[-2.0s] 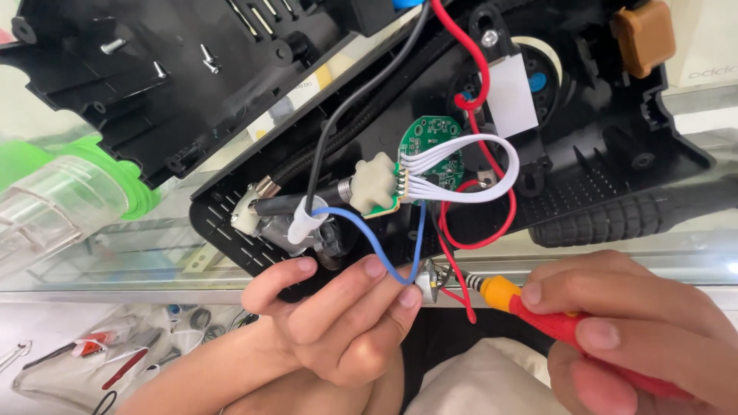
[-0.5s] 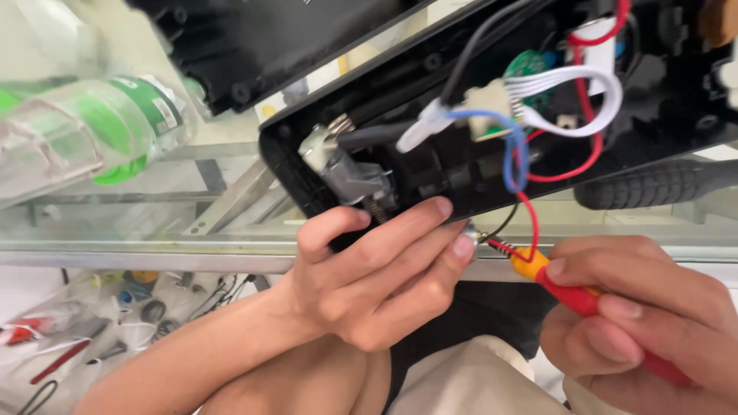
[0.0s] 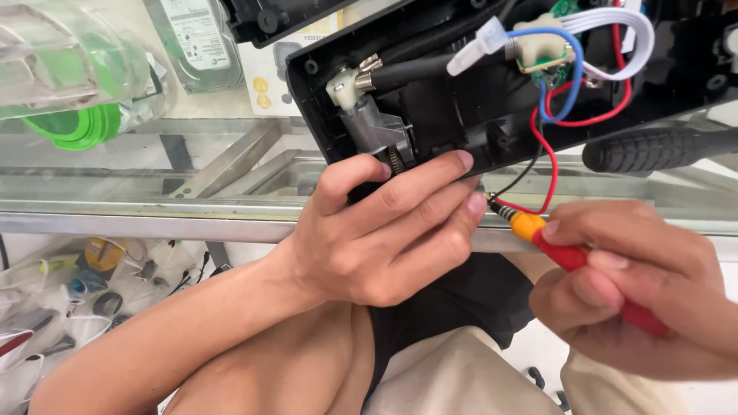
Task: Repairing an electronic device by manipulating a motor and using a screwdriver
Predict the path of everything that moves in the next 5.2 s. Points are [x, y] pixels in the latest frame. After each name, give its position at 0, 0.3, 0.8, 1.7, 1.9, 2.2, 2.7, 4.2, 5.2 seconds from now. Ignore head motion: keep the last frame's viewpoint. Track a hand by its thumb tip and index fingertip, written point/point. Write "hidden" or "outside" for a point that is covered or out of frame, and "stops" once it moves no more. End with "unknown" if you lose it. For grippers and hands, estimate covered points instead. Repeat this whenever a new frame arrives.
red and yellow screwdriver: [567, 254] [614, 254] [664, 246] [712, 259] [687, 264] [693, 272] [655, 268] [611, 271] [611, 283]
small silver cylindrical motor: [476, 201] [490, 211] [508, 200] [520, 214] [523, 228] [515, 231] [511, 233] [496, 234] [495, 229]
left hand: [469, 206]/[463, 222] [482, 222]/[478, 221] [492, 218]/[497, 213] [525, 239]/[497, 188] [526, 260]/[499, 195] [525, 265]/[494, 201] [518, 269]/[485, 202] [503, 270]/[482, 198] [500, 269]/[485, 196]
right hand: [589, 244]/[613, 262] [695, 263]/[681, 254] outside/[723, 248] [706, 238]/outside [687, 251]/[733, 251] [685, 265]/outside [654, 270]/[685, 275] [603, 300]/[637, 312] [627, 296]/[658, 304]

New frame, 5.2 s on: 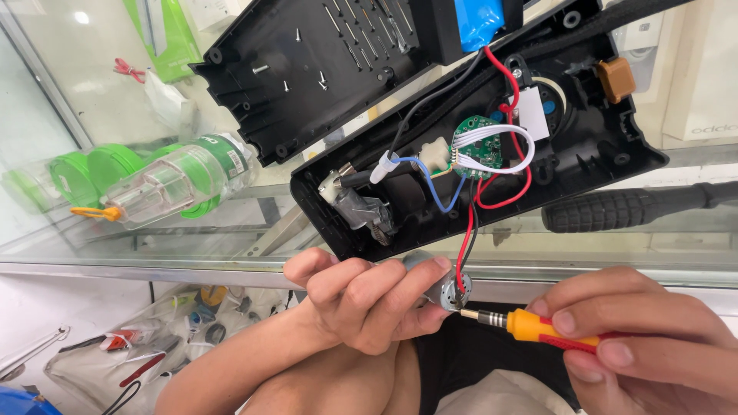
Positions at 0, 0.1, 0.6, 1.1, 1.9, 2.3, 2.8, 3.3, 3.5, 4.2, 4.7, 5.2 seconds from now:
red and yellow screwdriver: [565, 334] [565, 335] [566, 331] [565, 330] [602, 312] [614, 320] [677, 345] [732, 351] outside [681, 368] outside [627, 400]
small silver cylindrical motor: [442, 285] [442, 285] [435, 279] [437, 279] [432, 278] [430, 282] [448, 293] [459, 320] [450, 367] outside [391, 400] [373, 402]
left hand: [438, 319]/[440, 256] [439, 317]/[440, 256] [433, 312]/[441, 262] [434, 310]/[441, 265] [428, 314]/[436, 258] [437, 313]/[443, 265] [455, 313]/[439, 271] [464, 354]/[449, 289] [447, 406]/[436, 325] outside/[408, 383] outside/[410, 361] outside/[390, 374]
right hand: [583, 347]/[606, 357] [581, 347]/[604, 356] [589, 341]/[609, 345] [597, 341]/[616, 344] [640, 326]/[668, 326] [646, 321]/[681, 332] [712, 348]/outside outside outside [723, 412]/outside outside outside

